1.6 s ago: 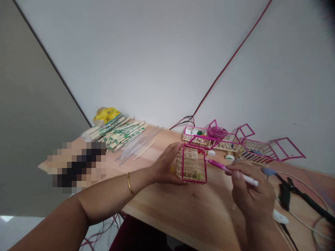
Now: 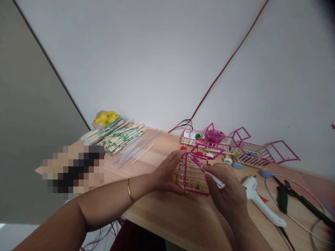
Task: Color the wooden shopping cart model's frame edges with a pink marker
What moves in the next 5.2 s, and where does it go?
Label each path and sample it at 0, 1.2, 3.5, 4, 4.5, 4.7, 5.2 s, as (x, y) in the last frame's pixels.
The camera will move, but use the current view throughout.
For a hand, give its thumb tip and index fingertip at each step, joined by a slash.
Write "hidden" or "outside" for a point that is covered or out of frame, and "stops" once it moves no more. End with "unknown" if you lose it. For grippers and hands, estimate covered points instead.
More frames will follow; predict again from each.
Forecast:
wooden shopping cart model with pink edges: (195, 174) (194, 174) (182, 168) (180, 167) (181, 168) stops
pink marker with white barrel: (207, 173) (209, 180) hidden hidden hidden (223, 175) (224, 175)
left hand: (187, 201)/(187, 152) (185, 201)/(188, 152) (179, 192)/(179, 148) (179, 191)/(180, 148) (179, 192)/(180, 148) (180, 194)/(183, 151) (179, 192)/(181, 147)
right hand: (207, 174)/(204, 168) (207, 179)/(204, 177) unknown

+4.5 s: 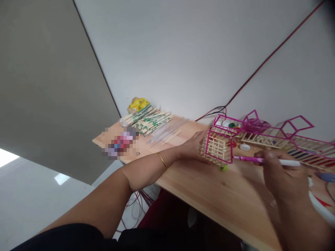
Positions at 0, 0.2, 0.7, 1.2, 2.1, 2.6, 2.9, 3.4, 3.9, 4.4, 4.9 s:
pink marker with white barrel: hidden (273, 157) (275, 156) (270, 163) (274, 157) (273, 162) (273, 167) (268, 170) (268, 168) (268, 167) (261, 167)
left hand: (215, 168)/(217, 130) (216, 170)/(220, 132) (214, 169)/(219, 129) (215, 169)/(220, 129) (215, 168)/(221, 130) (216, 169)/(223, 131) (217, 170)/(221, 130) (216, 167)/(217, 128) (213, 166)/(213, 126) stops

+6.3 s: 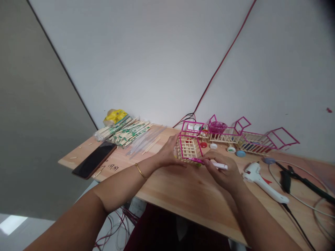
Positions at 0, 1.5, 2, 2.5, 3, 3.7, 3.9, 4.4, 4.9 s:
wooden shopping cart model with pink edges: (189, 148) (191, 148) (192, 150) (194, 153) (192, 151) (193, 152) (193, 152) (196, 155) (195, 153)
left hand: (187, 169)/(183, 132) (186, 169)/(180, 131) (190, 169)/(187, 136) (190, 170)/(188, 136) (191, 169)/(188, 136) (189, 169)/(187, 136) (189, 168)/(187, 136) (190, 171)/(190, 138) (190, 170)/(189, 138)
right hand: (206, 158)/(205, 163) (206, 158)/(206, 164) (205, 160)/(205, 166) (205, 159)/(202, 158) (205, 161)/(205, 166) (206, 163)/(206, 169) (206, 162)/(206, 169) (205, 158)/(203, 154) (206, 160)/(203, 160)

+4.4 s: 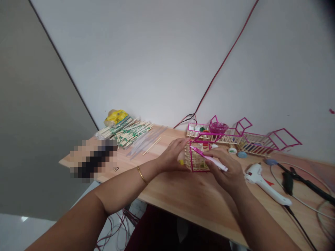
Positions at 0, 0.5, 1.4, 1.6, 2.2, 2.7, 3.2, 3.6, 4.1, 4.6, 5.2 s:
wooden shopping cart model with pink edges: (197, 156) (196, 154) (192, 147) (192, 147) (192, 147) (187, 143) (185, 138) (187, 138) (188, 137) (189, 137) (195, 150)
pink marker with white barrel: (210, 159) (211, 164) (228, 162) (231, 158) (227, 153) (228, 151) (225, 147) (228, 146) (232, 148) (233, 148) (230, 146)
left hand: (191, 172)/(191, 139) (191, 171)/(189, 139) (187, 165)/(184, 133) (187, 166)/(181, 133) (189, 165)/(184, 135) (180, 156)/(177, 133) (179, 148)/(179, 132) (178, 148)/(182, 134) (175, 146)/(183, 141) (175, 143)/(182, 142) (187, 164)/(184, 146)
right hand: (206, 159)/(204, 155) (207, 161)/(204, 161) (223, 154)/(222, 161) (228, 150)/(224, 157) (226, 151)/(220, 146) (219, 151)/(218, 145) (216, 150)/(217, 144) (219, 149)/(220, 143) (222, 150)/(224, 143) (224, 151)/(225, 143) (220, 150)/(222, 142)

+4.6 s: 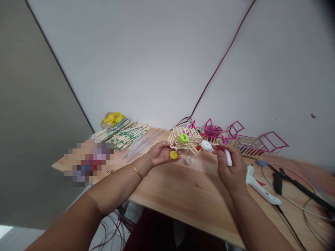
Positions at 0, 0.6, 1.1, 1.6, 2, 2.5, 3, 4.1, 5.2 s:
wooden shopping cart model with pink edges: (185, 139) (191, 152) (190, 155) (190, 155) (190, 155) (191, 155) (192, 158) (195, 162) (195, 161)
pink marker with white barrel: (227, 151) (224, 149) (233, 152) (219, 154) (218, 153) (219, 153) (222, 155) (208, 160) (214, 159)
left hand: (172, 146)/(179, 145) (184, 166)/(180, 149) (182, 173)/(177, 135) (186, 174)/(184, 137) (187, 173)/(184, 137) (187, 175)/(184, 137) (188, 178)/(187, 140) (192, 184)/(189, 141) (192, 181)/(189, 141)
right hand: (218, 153)/(219, 145) (215, 152)/(216, 145) (231, 151)/(223, 145) (217, 151)/(210, 150) (216, 151)/(209, 150) (217, 150)/(210, 150) (218, 152)/(212, 150) (205, 159)/(202, 157) (209, 157)/(206, 155)

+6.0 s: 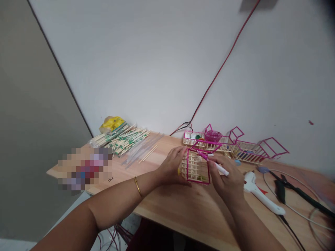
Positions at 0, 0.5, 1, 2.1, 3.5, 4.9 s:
wooden shopping cart model with pink edges: (196, 167) (197, 168) (196, 168) (196, 168) (194, 165) (190, 161)
pink marker with white barrel: (213, 162) (212, 168) (210, 167) (207, 166) (220, 164) (221, 165)
right hand: (212, 161)/(209, 160) (208, 170)/(205, 165) (206, 169)/(204, 164) (204, 167)/(202, 163) (217, 161)/(216, 162) (218, 162)/(217, 165)

